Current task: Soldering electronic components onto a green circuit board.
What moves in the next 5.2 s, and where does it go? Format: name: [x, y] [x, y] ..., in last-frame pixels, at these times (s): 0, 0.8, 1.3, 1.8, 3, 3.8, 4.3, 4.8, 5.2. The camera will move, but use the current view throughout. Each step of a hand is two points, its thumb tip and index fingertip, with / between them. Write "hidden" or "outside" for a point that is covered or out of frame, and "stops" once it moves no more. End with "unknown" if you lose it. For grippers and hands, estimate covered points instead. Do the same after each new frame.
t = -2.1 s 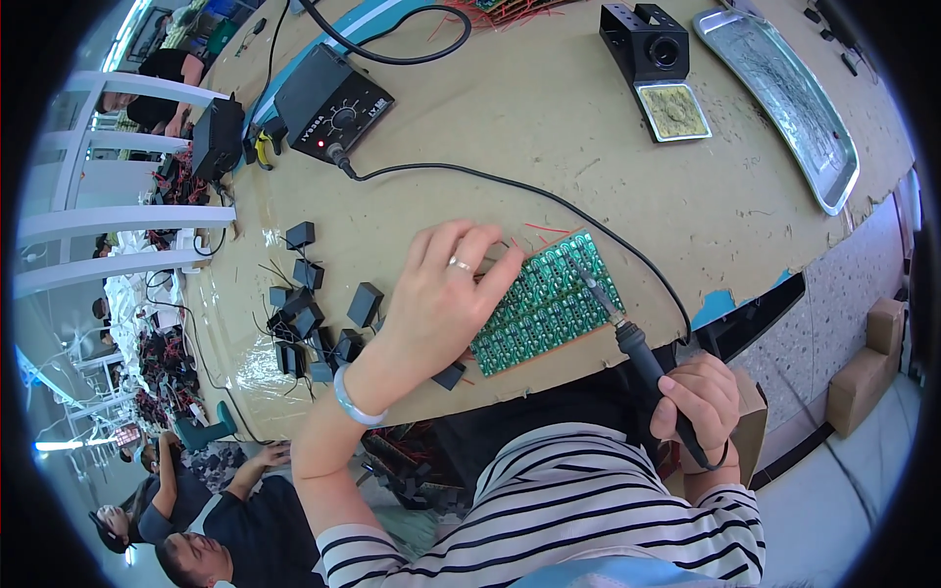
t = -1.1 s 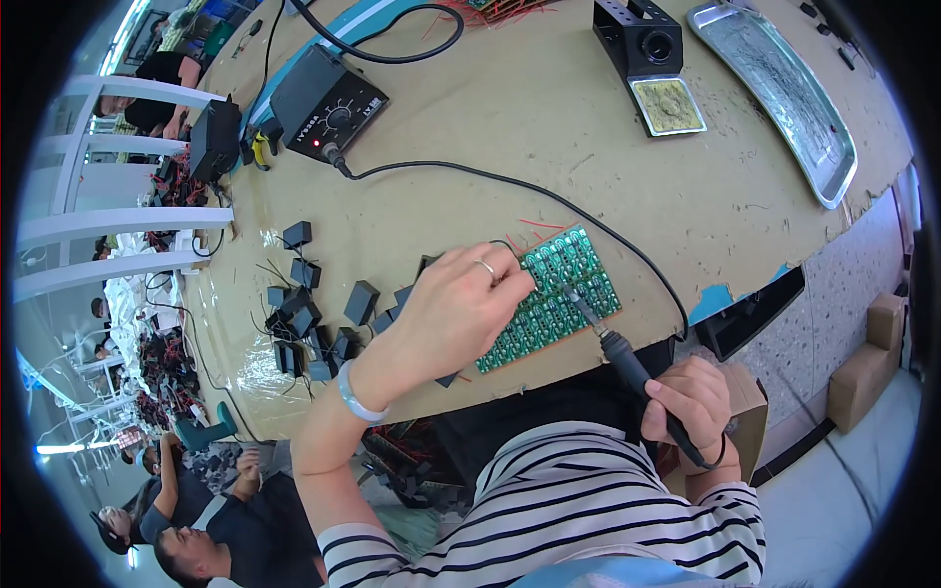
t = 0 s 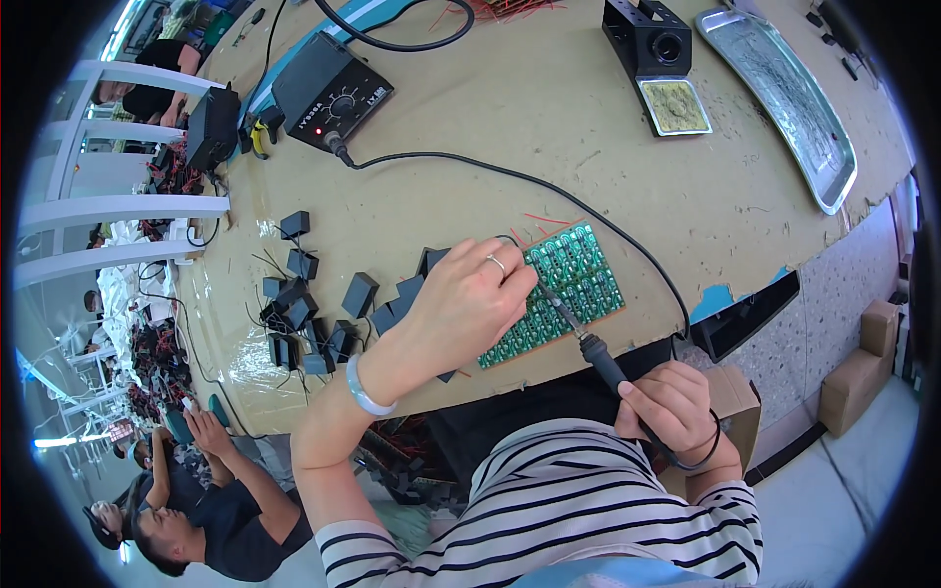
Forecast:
black soldering iron: [607, 366] [644, 360] [645, 361] [651, 353] [634, 347] [616, 332] [605, 340] [644, 347] [648, 347]
black box capacitor with wires: [360, 294] [360, 294] [360, 294] [361, 293] [362, 267] [431, 232] [435, 231] [435, 228] [437, 211]
left hand: [517, 297]/[524, 283] [512, 295]/[517, 286] [503, 295]/[517, 282] [358, 327]/[364, 302] [354, 229]/[360, 228] [526, 250]/[525, 243] [527, 251]/[523, 246] [527, 251]/[523, 246] [492, 256]/[515, 243]
right hand: [627, 390]/[625, 382] [668, 398]/[671, 387] [665, 394]/[671, 385] [677, 387]/[681, 377] [655, 377]/[662, 370] [637, 357]/[641, 351] [622, 368]/[624, 359] [661, 378]/[666, 367] [666, 381]/[673, 370]

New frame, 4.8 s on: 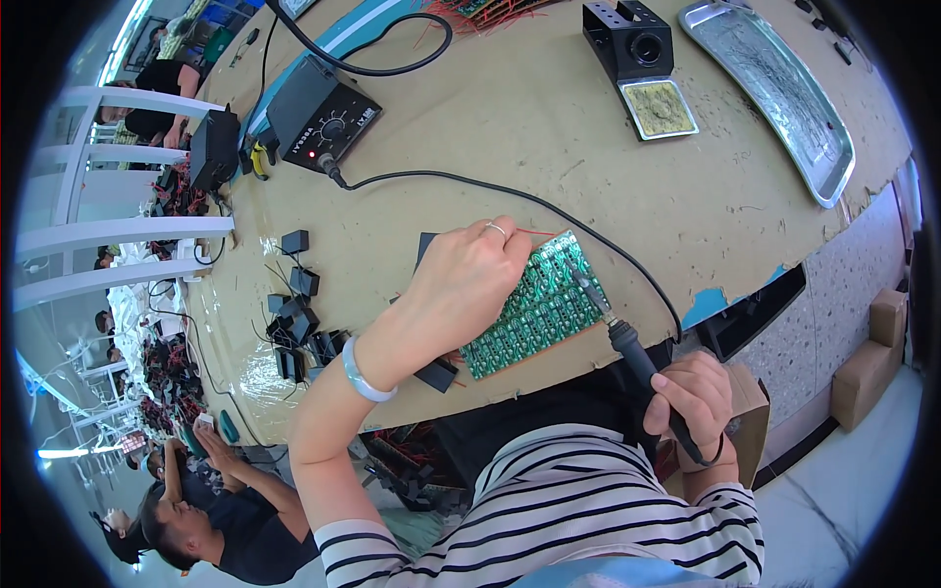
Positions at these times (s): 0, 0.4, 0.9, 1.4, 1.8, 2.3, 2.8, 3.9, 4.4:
black soldering iron: [634, 354] [638, 355] [637, 359] [629, 363] [619, 367] [618, 370] [601, 375] [668, 362] [653, 365]
black box capacitor with wires: [426, 244] [426, 228] [440, 239] [445, 229] [452, 233] [453, 233] [455, 232] [456, 254] [456, 254]
black box capacitor with wires: [304, 281] [304, 281] [304, 281] [304, 281] [304, 281] [304, 281] [304, 281] [304, 281] [349, 276]
black box capacitor with wires: [296, 241] [296, 241] [296, 241] [296, 241] [296, 241] [296, 241] [296, 241] [296, 241] [327, 247]
left hand: [516, 263]/[512, 258] [481, 270]/[502, 257] [395, 305]/[415, 277] [491, 286]/[531, 266] [514, 293]/[524, 289] [519, 297]/[523, 291] [523, 296]/[522, 292] [441, 257]/[452, 237] [312, 260]/[316, 250]
right hand: [653, 385]/[656, 375] [657, 388]/[662, 377] [660, 397]/[662, 385] [653, 398]/[657, 385] [639, 390]/[638, 385] [639, 395]/[638, 388] [618, 405]/[623, 404] [691, 404]/[692, 391] [677, 402]/[679, 389]

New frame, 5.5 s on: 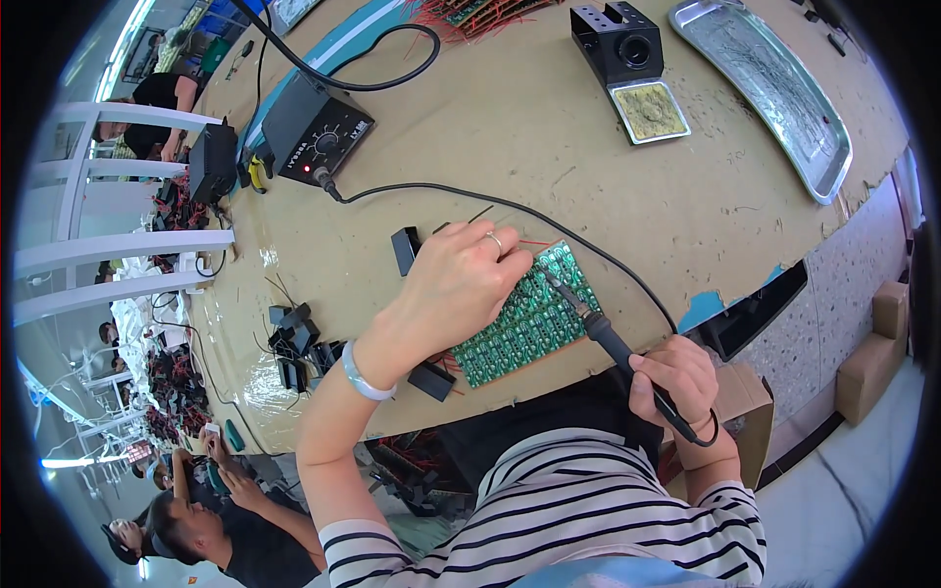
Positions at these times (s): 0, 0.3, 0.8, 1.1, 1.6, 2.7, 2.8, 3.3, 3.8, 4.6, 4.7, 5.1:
black soldering iron: [613, 344] [602, 349] [634, 352] [642, 350] [638, 355] [617, 363] [617, 363] [629, 370] [643, 359] [636, 347] [630, 343] [619, 336]
black box capacitor with wires: [407, 250] [408, 249] [408, 250] hidden hidden [409, 245] [409, 245] [410, 245] [410, 246] [433, 223] [436, 221] [447, 210]
black box capacitor with wires: [414, 238] [445, 231] [443, 232] [444, 231] [444, 231] [444, 231] [444, 231] [444, 231] [444, 231] hidden hidden hidden
left hand: [508, 275]/[519, 262] [517, 273]/[520, 265] [512, 276]/[517, 265] [462, 240]/[466, 214] [459, 217]/[453, 210] [525, 284]/[532, 277] [527, 285]/[532, 277] [526, 283]/[531, 278] [524, 287]/[527, 277] [510, 248]/[521, 240] [517, 254]/[528, 246] [518, 255]/[531, 244]
right hand: [634, 366]/[638, 360] [623, 376]/[621, 370] [654, 381]/[657, 372] [666, 384]/[668, 373] [657, 384]/[664, 375] [638, 385]/[639, 380] [637, 386]/[637, 381] [649, 399]/[650, 390] [664, 395]/[668, 384] [654, 377]/[660, 370] [650, 370]/[655, 362] [642, 359]/[644, 353]

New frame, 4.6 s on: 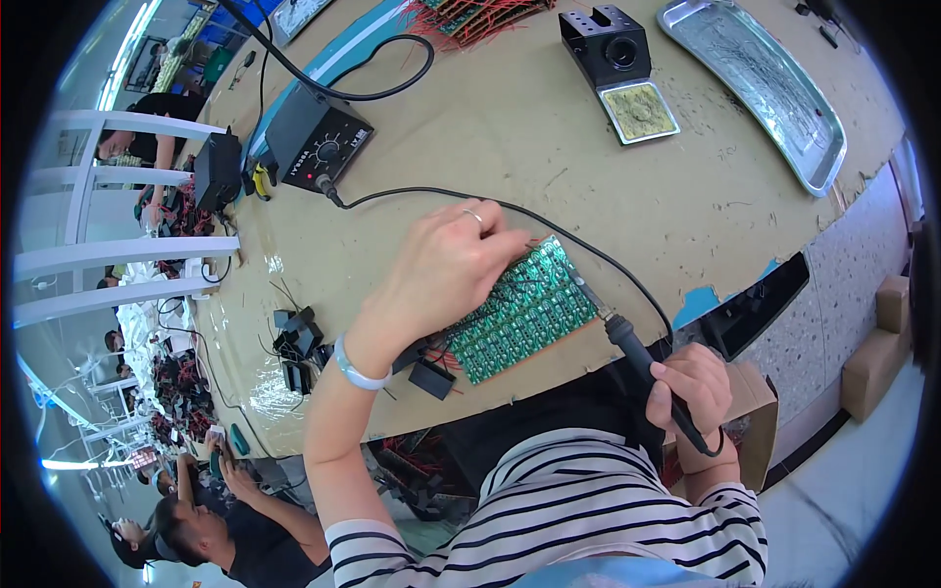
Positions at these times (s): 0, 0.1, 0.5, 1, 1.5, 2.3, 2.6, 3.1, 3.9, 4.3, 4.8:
black soldering iron: [631, 344] [625, 340] [614, 333] [601, 341] [634, 345] [644, 348] [639, 356] [632, 361] [632, 360] [623, 355] [614, 360]
black box capacitor with wires: [429, 227] [432, 224] [443, 214] [447, 218] [443, 215] [452, 214] [455, 213] [451, 225] stops
left hand: [505, 249]/[514, 241] [512, 255]/[522, 247] [514, 256]/[525, 245] [521, 256]/[516, 251] [516, 257]/[517, 249] [496, 211]/[507, 202] [524, 250]/[542, 237] [522, 277]/[542, 258] [521, 273]/[540, 263] [527, 276]/[538, 267] [529, 282]/[538, 269]
right hand: [651, 373]/[656, 366] [646, 367]/[650, 358] [637, 356]/[639, 349] [618, 368]/[614, 358] [654, 377]/[653, 366] [661, 381]/[666, 371] [657, 387]/[660, 378] [651, 386]/[652, 378] [649, 388]/[654, 379] [643, 381]/[643, 372] [631, 388]/[629, 381]

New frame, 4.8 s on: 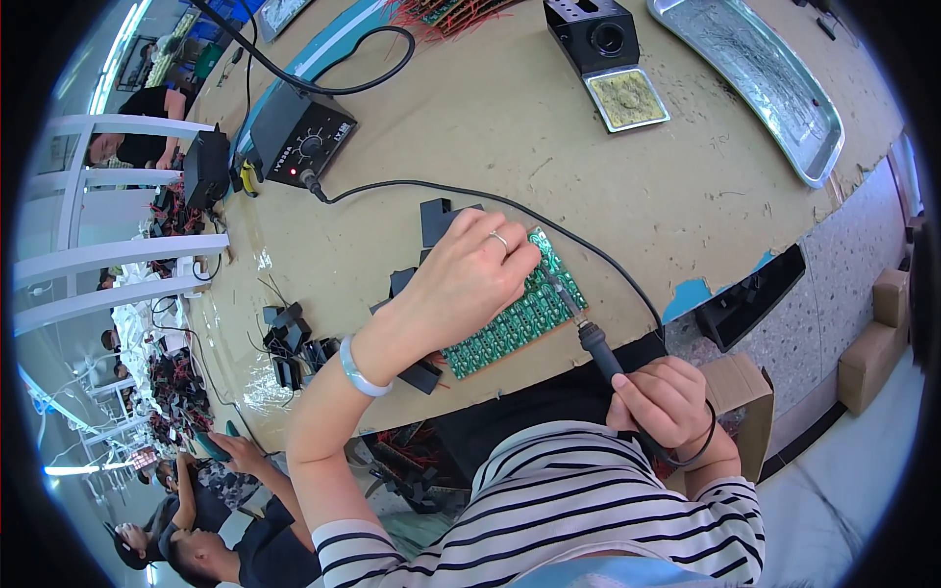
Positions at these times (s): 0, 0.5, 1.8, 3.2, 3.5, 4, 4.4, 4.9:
black soldering iron: [603, 354] [635, 358] [639, 345] [636, 348] [625, 330] [614, 321] [608, 323] [633, 336]
black box capacitor with wires: hidden hidden [303, 333] [351, 250] hidden hidden hidden hidden
black box capacitor with wires: hidden hidden [294, 313] [355, 215] stops
left hand: [516, 274]/[524, 261] [515, 279]/[520, 269] [275, 333]/[270, 325] [308, 209]/[322, 187] [487, 233]/[511, 220] [521, 232]/[527, 226] [524, 239]/[527, 228] [526, 239]/[526, 229]
right hand: [620, 383]/[618, 376] [651, 393]/[653, 383] [663, 385]/[664, 372] [655, 380]/[658, 370] [643, 358]/[648, 348] [638, 346]/[641, 337] [627, 351]/[625, 341] [657, 372]/[659, 361]

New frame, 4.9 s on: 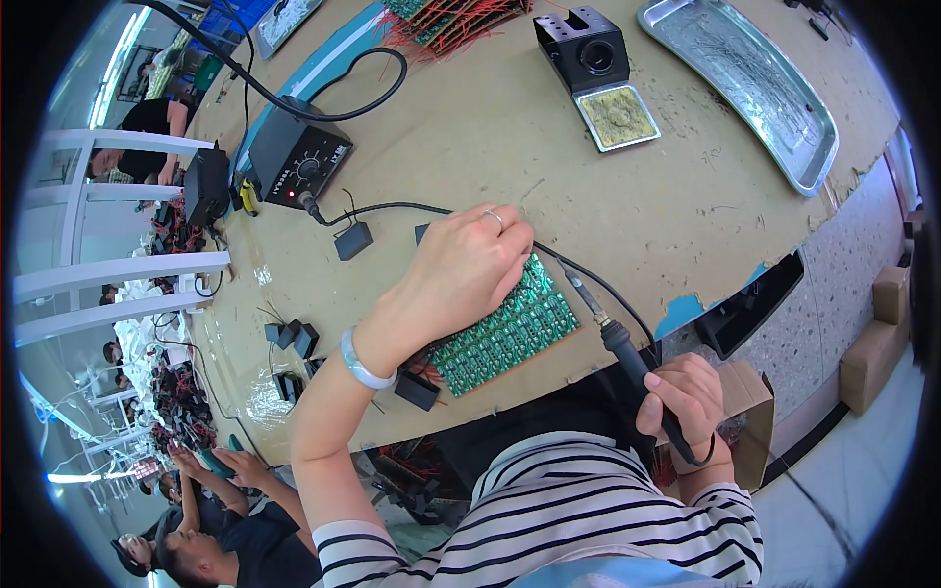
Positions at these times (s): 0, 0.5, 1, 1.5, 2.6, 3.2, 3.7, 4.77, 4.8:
black soldering iron: [625, 353] [632, 360] [630, 367] [618, 364] [670, 323] [647, 369] [547, 419] stops
black box capacitor with wires: hidden [464, 254] [465, 236] [466, 220] [454, 230] [459, 243] stops
black box capacitor with wires: [353, 241] [353, 241] [353, 241] [353, 241] [353, 241] [401, 322] [446, 389] [402, 389] [402, 388]
left hand: [518, 259]/[518, 250] [499, 309]/[499, 223] [491, 275]/[516, 262] [515, 280]/[530, 272] [520, 287]/[538, 271] [367, 199]/[358, 187] [426, 387]/[433, 369] [456, 379]/[443, 383] [456, 379]/[442, 385]
right hand: [649, 388]/[650, 377] [650, 391]/[656, 382] [648, 398]/[654, 389] [638, 392]/[641, 382] [696, 360]/[702, 348] [677, 414]/[678, 402] [577, 435]/[562, 435] [565, 448]/[557, 444] [569, 449]/[562, 445]

